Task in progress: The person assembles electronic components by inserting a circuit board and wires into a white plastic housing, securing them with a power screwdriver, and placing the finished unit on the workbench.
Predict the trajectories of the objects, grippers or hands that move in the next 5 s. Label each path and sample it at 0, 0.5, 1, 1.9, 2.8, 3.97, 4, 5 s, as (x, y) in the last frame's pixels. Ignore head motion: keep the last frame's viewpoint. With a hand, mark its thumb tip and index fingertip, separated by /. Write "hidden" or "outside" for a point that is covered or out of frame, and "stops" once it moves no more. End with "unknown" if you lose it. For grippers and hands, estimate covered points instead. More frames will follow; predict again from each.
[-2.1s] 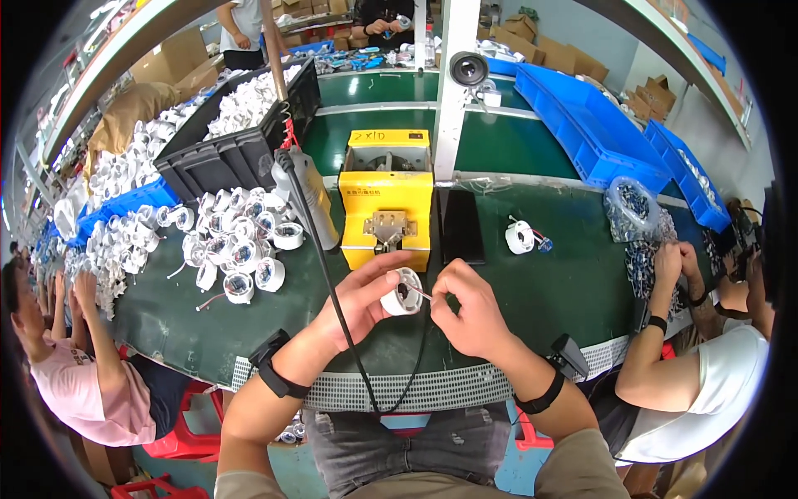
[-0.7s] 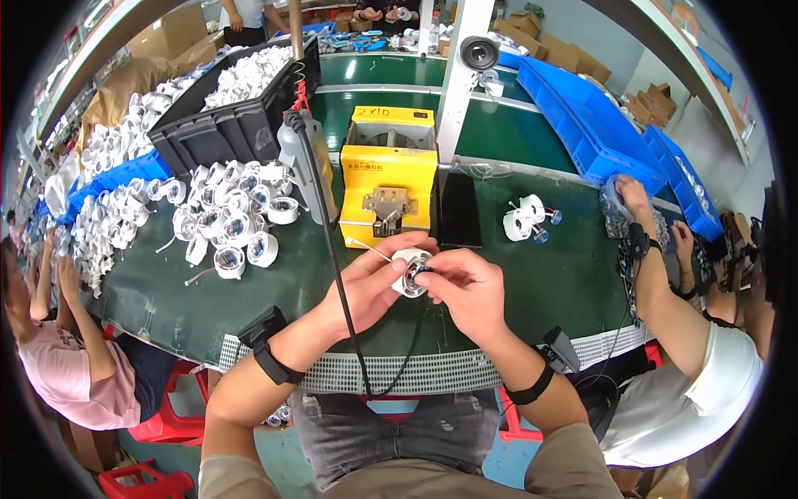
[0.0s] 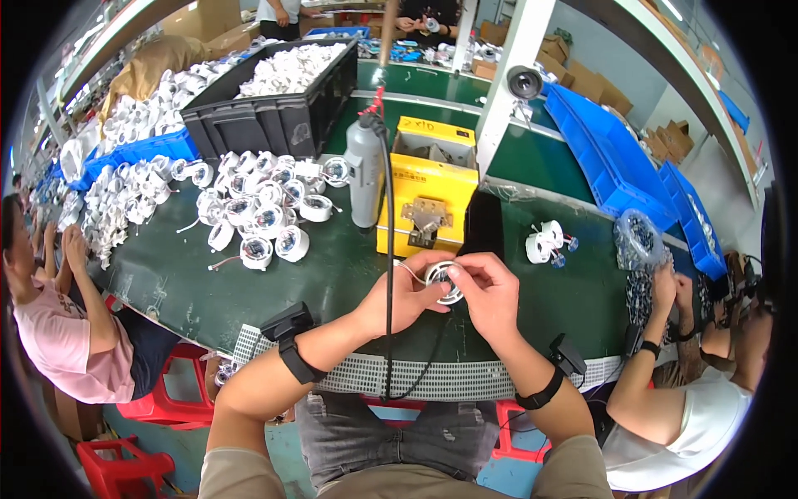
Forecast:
gray power screwdriver: (363, 171) (363, 171) (505, 148) (487, 154) (484, 195) (362, 172) stops
white round housing with wires: (443, 282) (423, 299) (422, 277) (425, 276) (420, 276) (236, 215) stops
white round housing with wires: (551, 233) (551, 233) (551, 233) (551, 233) (551, 233) (521, 254) (518, 256) (426, 285)
white round housing with wires: (539, 248) (539, 248) (539, 248) (539, 248) (539, 248) (512, 280) (508, 284) hidden
left hand: (449, 288)/(454, 259) (438, 274)/(440, 253) (429, 270)/(432, 266) (427, 268)/(433, 264) (423, 266)/(430, 265) (362, 264)/(349, 269) (378, 288)/(362, 292) (437, 288)/(443, 255)
right hand: (458, 271)/(464, 261) (358, 219)/(388, 168) (472, 153)/(482, 115) (460, 165)/(466, 146) (459, 212)/(461, 186) (508, 257)/(527, 233) (504, 261)/(521, 236) (450, 271)/(441, 259)

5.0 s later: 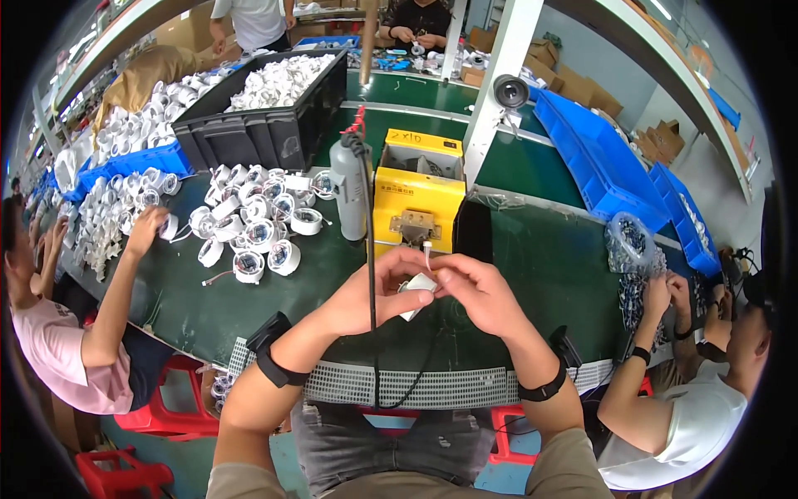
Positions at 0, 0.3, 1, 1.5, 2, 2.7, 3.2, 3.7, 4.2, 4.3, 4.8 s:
gray power screwdriver: (349, 187) (349, 187) (349, 187) (349, 187) (349, 187) (349, 187) (349, 187) (419, 160) (479, 166) (475, 165) (473, 162)
white round housing with wires: (416, 294) (409, 288) (410, 288) (415, 290) (420, 281) (432, 279) (418, 289) (407, 297) (412, 286) stops
left hand: (427, 298)/(432, 265) (421, 280)/(425, 267) (395, 242)/(423, 271) (409, 256)/(431, 267) (402, 254)/(433, 252) (432, 282)/(437, 242) (421, 272)/(428, 261) (415, 268)/(423, 262) (416, 278)/(425, 276) stops
right hand: (439, 281)/(431, 269) (446, 284)/(438, 273) (430, 302)/(433, 301) (423, 298)/(432, 286) (434, 288)/(429, 276) (438, 283)/(447, 261) (344, 247)/(381, 189) (380, 198)/(402, 149) (448, 168)/(463, 153) (444, 168)/(458, 154) (440, 169)/(453, 157)

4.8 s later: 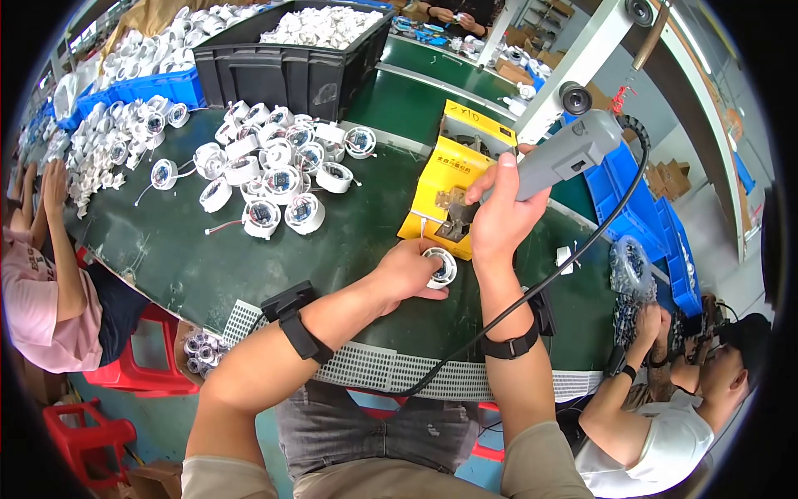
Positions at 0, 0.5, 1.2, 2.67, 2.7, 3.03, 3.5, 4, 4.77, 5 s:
gray power screwdriver: (555, 160) (557, 198) (636, 177) (548, 204) (547, 203) (540, 204) (538, 202) (464, 175) stops
white round housing with wires: (438, 267) (437, 266) (437, 267) (437, 265) (437, 266) (437, 265) (434, 264) (303, 210) (334, 199) (334, 199)
white round housing with wires: (520, 302) (520, 302) (520, 302) (520, 302) (520, 302) (520, 302) (520, 302) (513, 295) (471, 315) (457, 289)
left hand: (441, 259)/(447, 259) (439, 257)/(447, 257) (441, 258)/(444, 257) (440, 257)/(446, 256) (440, 257)/(446, 255) (440, 257)/(446, 256) (440, 255)/(446, 253) (288, 205)/(250, 164) (451, 290)/(457, 273) (440, 289)/(456, 261)
right hand: (508, 155)/(518, 147) (510, 195)/(516, 180) (613, 142)/(618, 129) (505, 197)/(513, 180) (501, 199)/(509, 182) (494, 200)/(503, 185) (480, 206)/(492, 190) (491, 307)/(519, 277) (451, 323)/(482, 262) (471, 283)/(455, 273)

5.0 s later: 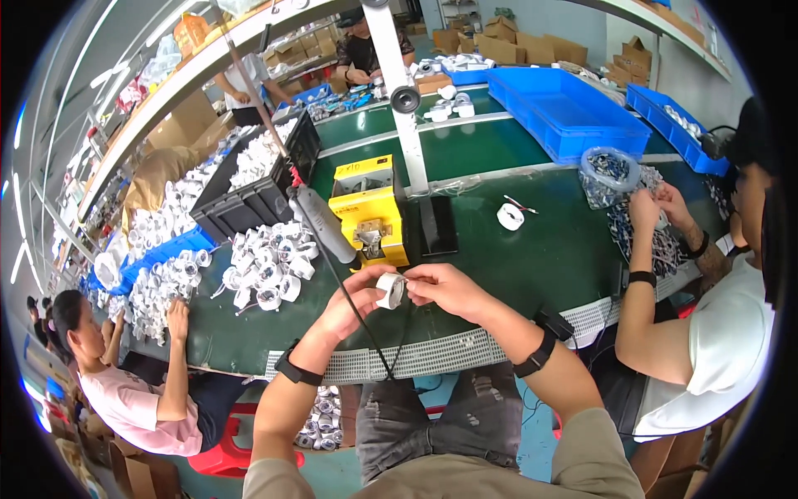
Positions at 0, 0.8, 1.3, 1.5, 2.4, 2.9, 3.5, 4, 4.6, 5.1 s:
gray power screwdriver: (323, 223) (323, 223) (323, 223) (323, 223) (323, 223) (323, 223) (323, 223) (367, 171) (383, 173) (392, 200)
left hand: (380, 295)/(391, 270) (374, 274)/(396, 274) (383, 275)/(403, 268) (396, 284)/(410, 269) (379, 283)/(379, 247) (387, 284)/(409, 265) (402, 289)/(411, 276) (389, 280)/(397, 273) stops
right hand: (409, 280)/(403, 279) (414, 285)/(418, 294) (408, 286)/(416, 296) (413, 284)/(417, 289) (411, 283)/(404, 277) (407, 284)/(410, 268) (372, 260)/(378, 222) (364, 186)/(376, 158) (366, 192)/(374, 170) (365, 230)/(373, 202)

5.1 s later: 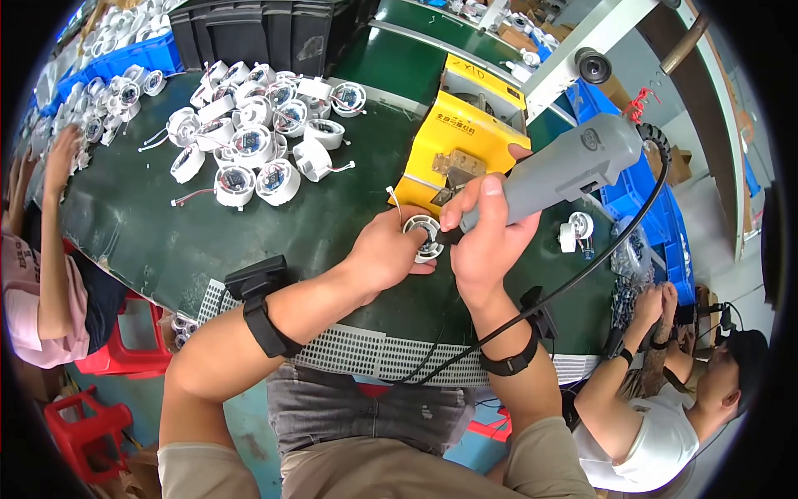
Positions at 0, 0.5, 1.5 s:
gray power screwdriver: (555, 172) (538, 173) (477, 143)
white round housing with wires: (423, 237) (421, 237) (213, 134)
white round housing with wires: (580, 225) (580, 225) (558, 241)
left hand: (425, 231)/(432, 224) (423, 226)/(430, 223) (434, 288)/(430, 280)
right hand: (490, 179)/(510, 145) (474, 186)/(489, 154) (553, 242)/(563, 228)

